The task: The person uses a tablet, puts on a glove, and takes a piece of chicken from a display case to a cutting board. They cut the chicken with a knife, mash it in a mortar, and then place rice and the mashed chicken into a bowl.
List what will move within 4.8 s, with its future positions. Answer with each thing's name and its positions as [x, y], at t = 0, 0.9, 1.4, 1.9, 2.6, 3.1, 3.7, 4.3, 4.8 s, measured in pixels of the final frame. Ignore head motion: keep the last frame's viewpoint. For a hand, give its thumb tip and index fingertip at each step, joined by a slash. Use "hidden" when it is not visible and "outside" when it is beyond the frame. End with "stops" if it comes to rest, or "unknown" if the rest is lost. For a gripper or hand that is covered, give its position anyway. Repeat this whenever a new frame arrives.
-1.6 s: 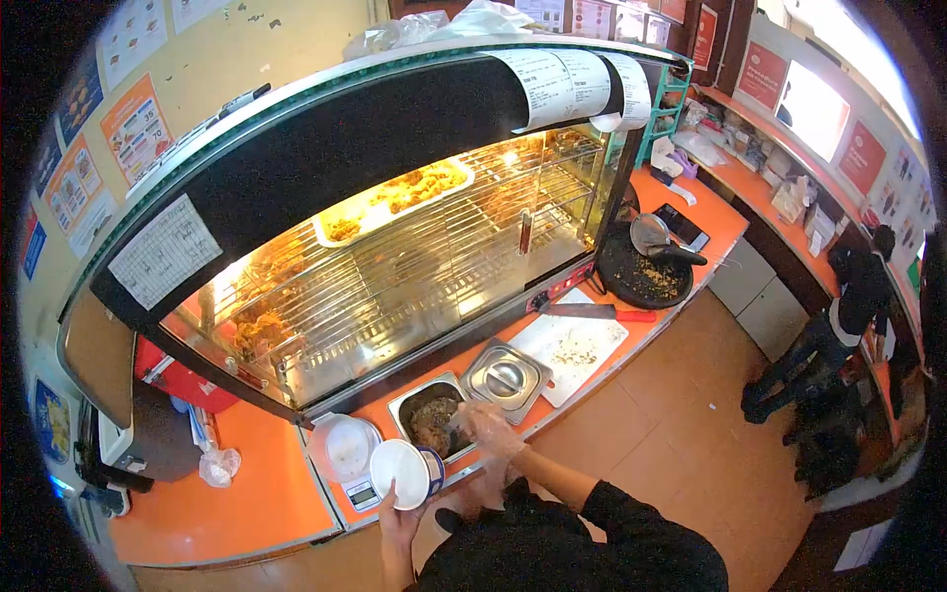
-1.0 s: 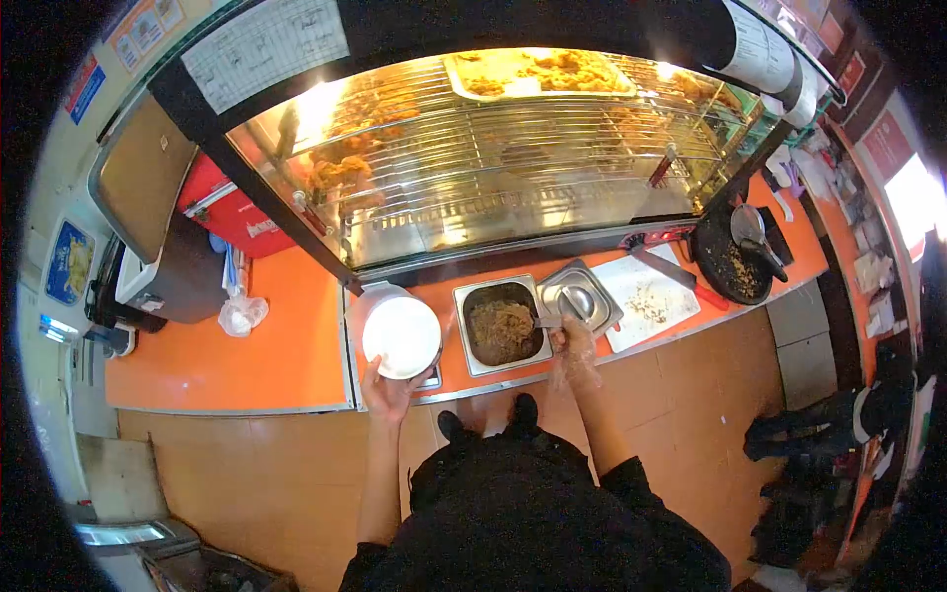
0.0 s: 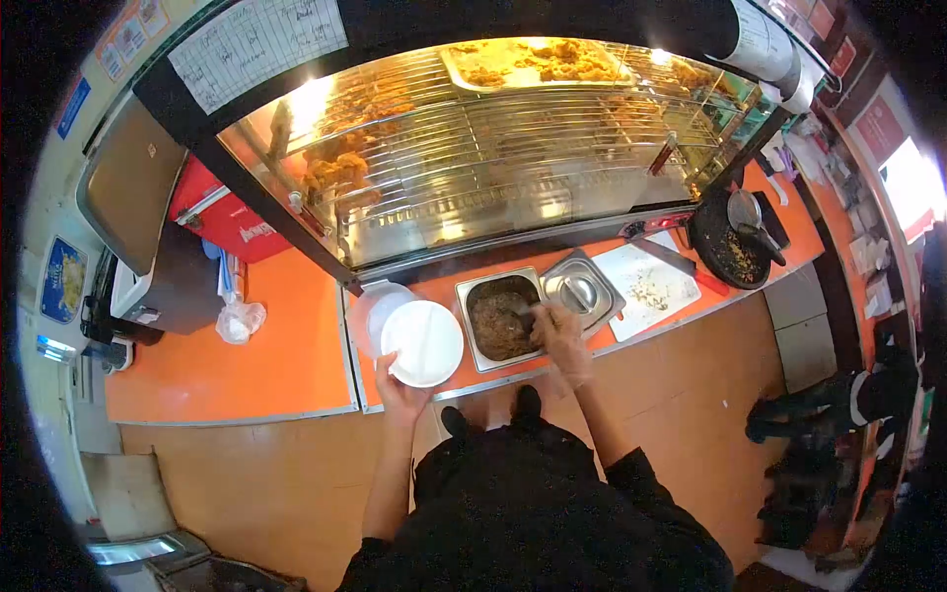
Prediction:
white paper bowl with divider: [422, 343] [416, 343] [436, 323] [454, 308] [465, 308] [469, 317] [419, 321] [431, 312] [423, 307]
metal measuring scoop: [518, 309] [517, 313] [530, 317] [511, 279] [488, 288] [478, 284] [486, 318] [503, 329] [526, 313]
left hand: [389, 352]/[408, 331] [384, 351]/[416, 329] [414, 342]/[422, 323] [443, 335]/[432, 311] [467, 340]/[456, 313] [463, 349]/[456, 321] [420, 352]/[419, 331] [431, 344]/[429, 324] [413, 338]/[419, 315]
right hand: [540, 309]/[535, 315] [559, 309]/[550, 324] [578, 309]/[569, 316] [574, 261]/[566, 275] [510, 334]/[507, 319] [505, 313]/[503, 304] [498, 331]/[506, 331] [537, 314]/[531, 323] [577, 304]/[572, 319]

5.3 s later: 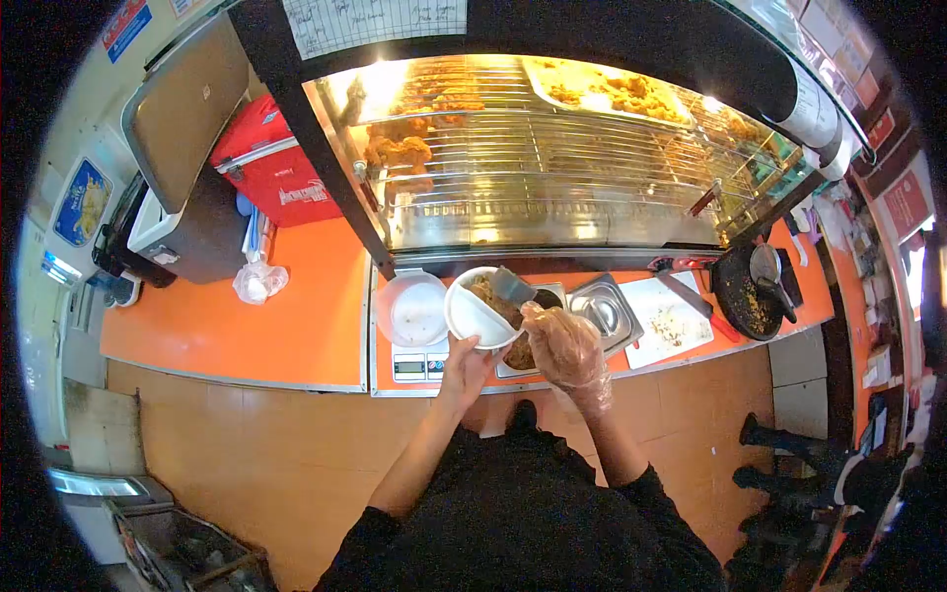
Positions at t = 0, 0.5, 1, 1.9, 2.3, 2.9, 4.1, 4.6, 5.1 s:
white paper bowl with divider: [484, 308] [491, 309] [481, 305] [449, 317] [435, 325] [443, 324] [486, 321] stops
metal measuring scoop: [512, 287] [508, 293] [541, 313] [536, 321] [511, 317] [518, 352] [505, 293] [511, 295] [527, 281]
left hand: [474, 338]/[479, 313] [476, 338]/[479, 316] [469, 337]/[469, 311] [439, 352]/[440, 328] [424, 360]/[426, 341] [433, 358]/[435, 337] [471, 352]/[474, 328] stops
right hand: [532, 325]/[532, 315] [529, 322]/[529, 312] [597, 309]/[584, 320] [565, 313]/[559, 316] [521, 333]/[525, 329] [548, 328]/[544, 340] [535, 325]/[532, 317] [546, 314]/[542, 309] [563, 306]/[559, 301]

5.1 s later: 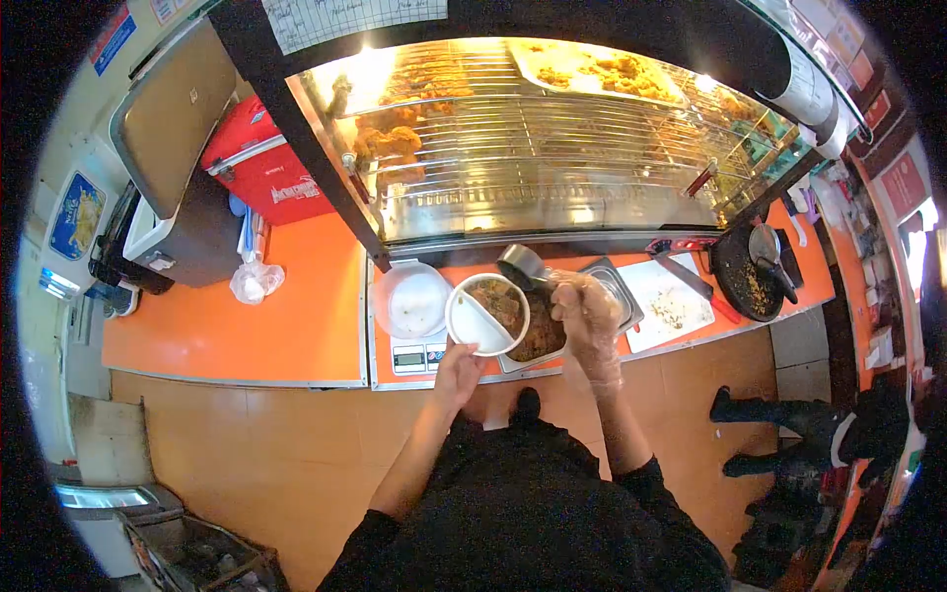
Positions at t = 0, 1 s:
white paper bowl with divider: [487, 314] [339, 351]
metal measuring scoop: [522, 266] [454, 295]
left hand: [470, 345]/[471, 320] [338, 384]/[336, 360]
right hand: [559, 290]/[555, 286] [501, 291]/[489, 294]

